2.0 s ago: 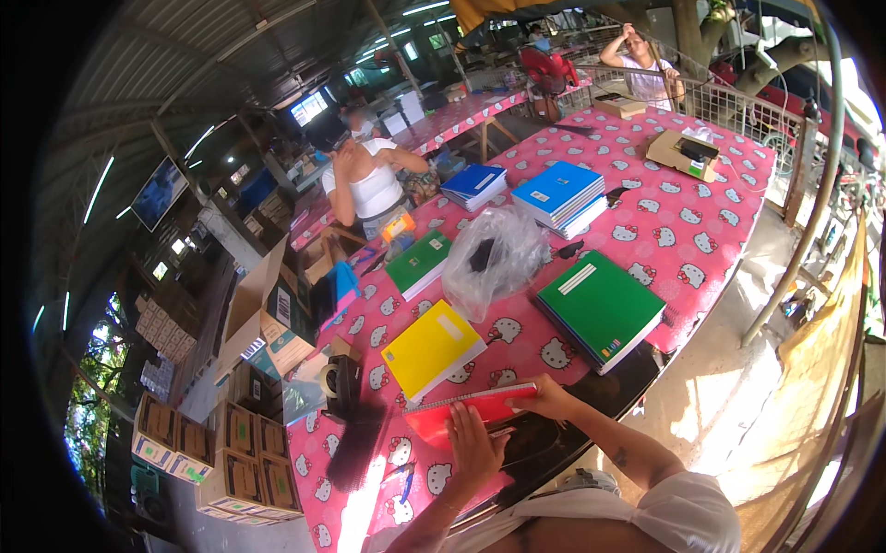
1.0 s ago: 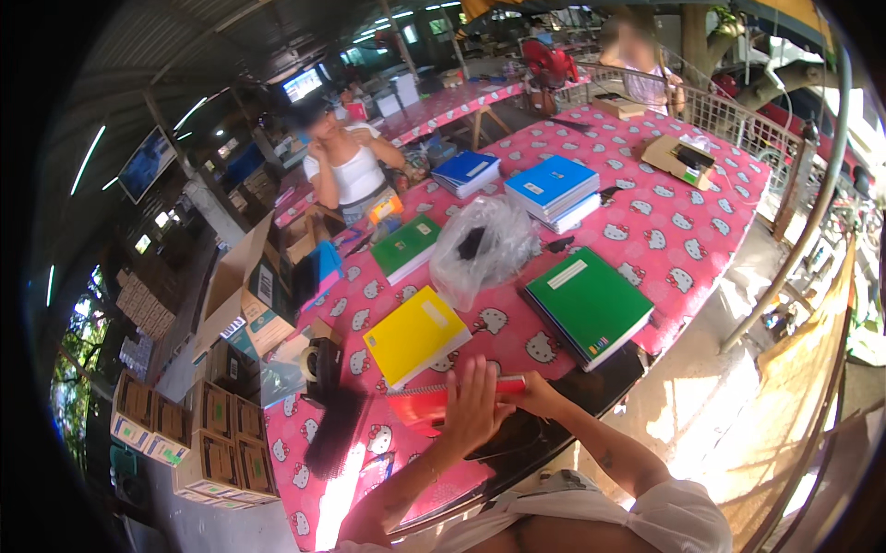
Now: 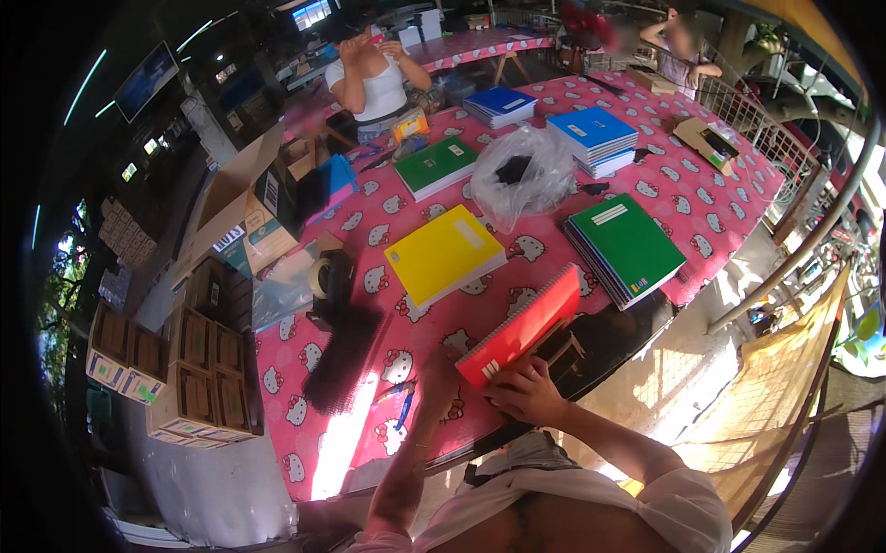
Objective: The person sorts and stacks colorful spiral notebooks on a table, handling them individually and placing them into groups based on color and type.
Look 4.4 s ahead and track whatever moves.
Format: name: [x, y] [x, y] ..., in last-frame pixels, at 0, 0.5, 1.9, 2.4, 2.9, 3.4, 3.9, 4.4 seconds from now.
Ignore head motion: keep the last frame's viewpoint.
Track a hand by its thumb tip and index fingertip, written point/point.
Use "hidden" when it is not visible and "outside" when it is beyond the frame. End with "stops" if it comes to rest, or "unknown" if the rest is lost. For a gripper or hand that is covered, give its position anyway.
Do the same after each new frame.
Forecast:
red spiral notebook: [523, 329] [532, 331] [520, 330] [637, 190] [620, 246] stops
yellow notebook: [443, 253] [443, 253] [443, 253] [443, 253] [443, 253] [439, 252] [429, 246] [542, 299]
dark slotted notebook holder: [548, 353] [510, 356] [510, 356] [510, 356] [510, 356] [514, 353] [514, 353] [528, 363]
small pliers: [399, 390] [378, 395] [402, 378] stops
left hand: [460, 360]/[453, 346] [369, 382]/[379, 374] [475, 332]/[467, 312] [603, 196]/[580, 166] [603, 249]/[592, 232] [455, 282]/[452, 271] [433, 257]/[432, 252] [539, 284]/[539, 276]
right hand: [497, 407]/[491, 396] [471, 314]/[470, 297] [608, 264]/[618, 241] [667, 261]/[667, 251] [680, 260]/[673, 254] [562, 345]/[558, 315] [548, 351]/[535, 314] [565, 329]/[563, 312]

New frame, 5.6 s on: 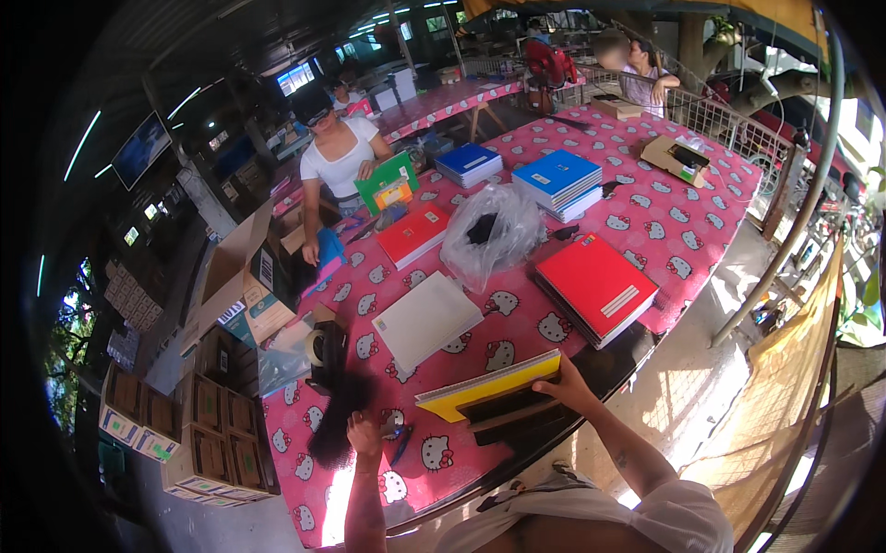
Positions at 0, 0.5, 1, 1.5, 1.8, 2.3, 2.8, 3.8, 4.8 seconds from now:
black spiral binding coil: hidden hidden [386, 433] [390, 405] [393, 407] [394, 405] [396, 397] [418, 386] [431, 381]
left hand: [373, 420]/[367, 421] [366, 413]/[364, 409] [390, 409]/[390, 392] [412, 401]/[406, 384] [417, 400]/[416, 388] [417, 397]/[415, 391] [418, 391]/[417, 390] [425, 396]/[423, 381] [437, 387]/[429, 381]
right hand: [536, 380]/[543, 356] [496, 401]/[474, 377] [441, 394]/[432, 382] [435, 396]/[431, 384] [434, 390]/[433, 380] [436, 383]/[435, 376] [440, 383]/[436, 377] [448, 390]/[442, 381] [461, 387]/[443, 378]

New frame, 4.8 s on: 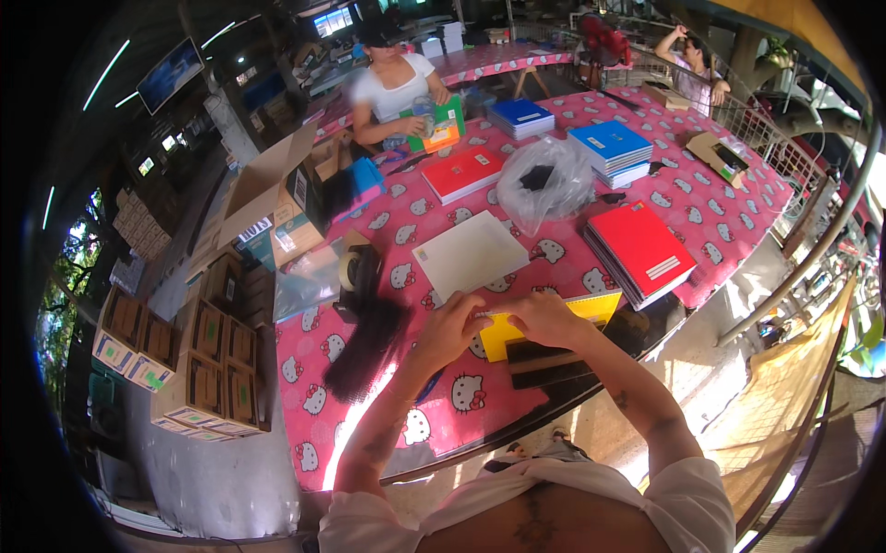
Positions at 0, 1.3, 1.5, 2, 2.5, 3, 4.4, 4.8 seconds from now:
dark slotted notebook holder: [551, 359] [551, 359] [551, 359] [551, 359] [551, 359] [551, 359] [551, 359] [570, 346]
black spiral binding coil: [485, 310] [494, 308] [502, 306] [536, 291] [561, 292] [546, 299] [552, 291] [559, 306]
left hand: [490, 317]/[481, 310] [519, 357]/[495, 326] [522, 358]/[500, 327] [543, 363]/[523, 328] [553, 318]/[531, 285] [555, 361]/[544, 322] [612, 358]/[598, 314] [453, 365]/[440, 349]
right hand: [511, 322]/[493, 310] [535, 315]/[526, 302] [535, 316]/[523, 300] [547, 316]/[538, 278] [576, 324]/[567, 311] [573, 323]/[566, 309] [583, 320]/[578, 309] [524, 388]/[516, 373]

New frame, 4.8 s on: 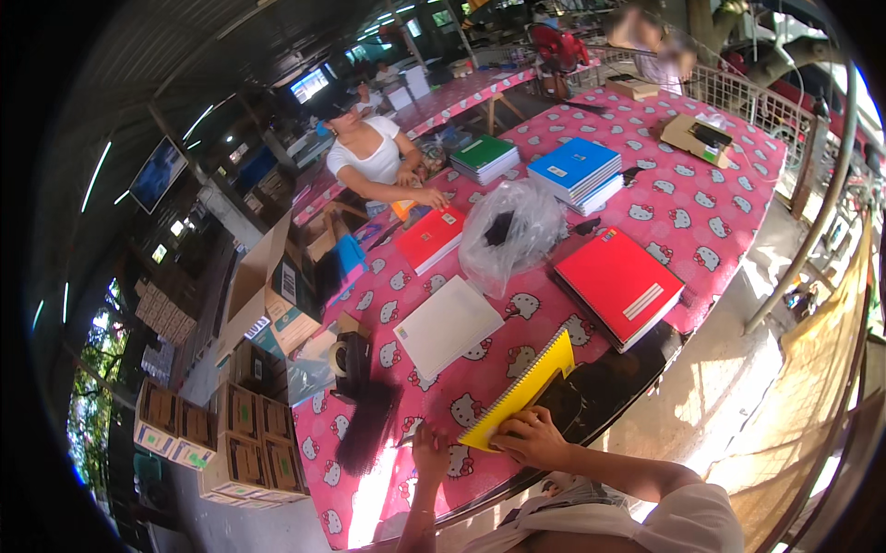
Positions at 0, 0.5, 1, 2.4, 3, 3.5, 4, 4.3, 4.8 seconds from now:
yellow notebook: [523, 391] [522, 375] [515, 378] [607, 256] [618, 282] [626, 269] stops
black spiral binding coil: [515, 382] [517, 362] [511, 365] [648, 209] [647, 255] [656, 246] stops
small pliers: [414, 438] [416, 432] [439, 433] [415, 432] [422, 431] [430, 431] stops
left hand: [445, 432]/[434, 418] [423, 441]/[420, 430] [426, 430]/[443, 428] [440, 440]/[428, 428] [438, 413]/[407, 399] [584, 391]/[595, 338] [580, 406]/[602, 350] [507, 376]/[547, 325] [456, 359]/[510, 333]
right hand: [507, 452]/[493, 442] [459, 389]/[455, 382] [452, 391]/[451, 384] [646, 228]/[644, 221] [643, 247]/[647, 234] [598, 312]/[579, 313] [598, 324]/[584, 325] [581, 314]/[564, 309] [562, 332]/[549, 327]

